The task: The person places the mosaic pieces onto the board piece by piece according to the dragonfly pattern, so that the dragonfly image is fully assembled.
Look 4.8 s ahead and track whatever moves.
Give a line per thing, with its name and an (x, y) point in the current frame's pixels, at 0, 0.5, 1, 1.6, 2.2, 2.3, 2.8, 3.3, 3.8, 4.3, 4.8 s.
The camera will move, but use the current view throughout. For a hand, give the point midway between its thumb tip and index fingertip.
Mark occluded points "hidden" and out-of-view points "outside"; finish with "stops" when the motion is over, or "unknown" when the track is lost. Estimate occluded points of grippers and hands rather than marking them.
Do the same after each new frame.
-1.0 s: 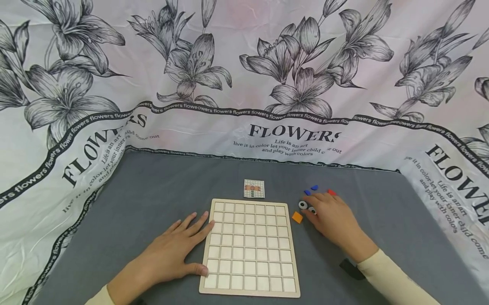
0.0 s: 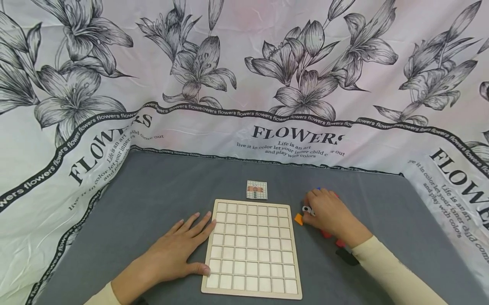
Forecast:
white eye tile: (306, 209) (304, 209) (282, 211) (255, 214) (244, 216) stops
right hand: (311, 209) (305, 206) (282, 211) (255, 216) (246, 217) (245, 217) (243, 220) (243, 220) (251, 220) (291, 213) (327, 215)

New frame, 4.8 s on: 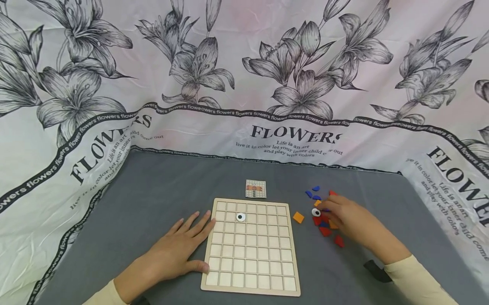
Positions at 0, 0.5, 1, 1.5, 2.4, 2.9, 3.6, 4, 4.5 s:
white eye tile: (316, 213) (316, 213) (316, 213) (317, 212) (292, 214) (267, 213) (250, 217) stops
right hand: (325, 213) (323, 215) (321, 214) (320, 213) (294, 213) (269, 211) (254, 217) stops

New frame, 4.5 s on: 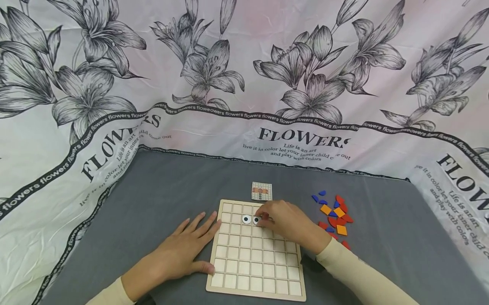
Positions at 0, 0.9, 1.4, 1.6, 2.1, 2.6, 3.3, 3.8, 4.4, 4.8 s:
right hand: (260, 221) (260, 220) (277, 219) (286, 220) (309, 226) (328, 229) (338, 223) (346, 215) (345, 206) (344, 202)

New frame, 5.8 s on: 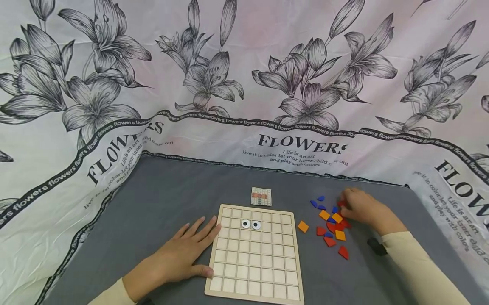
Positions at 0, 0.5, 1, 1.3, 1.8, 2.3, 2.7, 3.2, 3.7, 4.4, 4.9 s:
red quarter-circle tile: (343, 202) (316, 206) (284, 217) (266, 227) (247, 235) stops
right hand: (345, 206) (319, 209) (288, 218) (270, 229) (253, 233) (251, 234) (251, 234) (252, 235) (272, 233) (322, 228) (344, 241)

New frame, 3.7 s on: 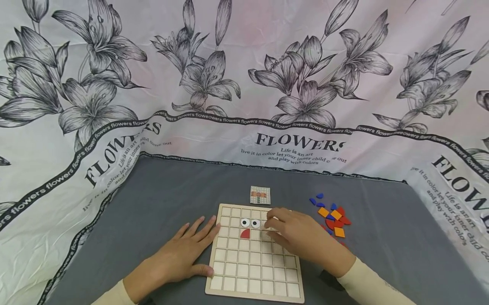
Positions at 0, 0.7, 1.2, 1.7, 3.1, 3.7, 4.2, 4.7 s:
red quarter-circle tile: (343, 249) (343, 249) (343, 249) (343, 248) hidden (289, 240) (266, 234) (257, 234)
right hand: (271, 231) (321, 225) (343, 238) (344, 249) (331, 241) (295, 240) (272, 239) (263, 238)

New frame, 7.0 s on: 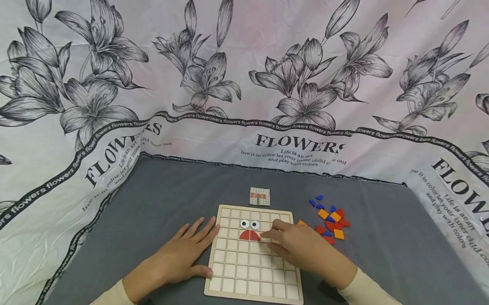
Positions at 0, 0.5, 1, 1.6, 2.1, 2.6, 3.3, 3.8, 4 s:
red quarter-circle tile: (329, 240) (329, 240) (329, 240) (328, 240) (327, 239) (328, 241) (283, 244) (250, 244) (247, 246)
right hand: (269, 243) (294, 246) (323, 239) (331, 243) (328, 243) (329, 246) (287, 246) (256, 246) (251, 247)

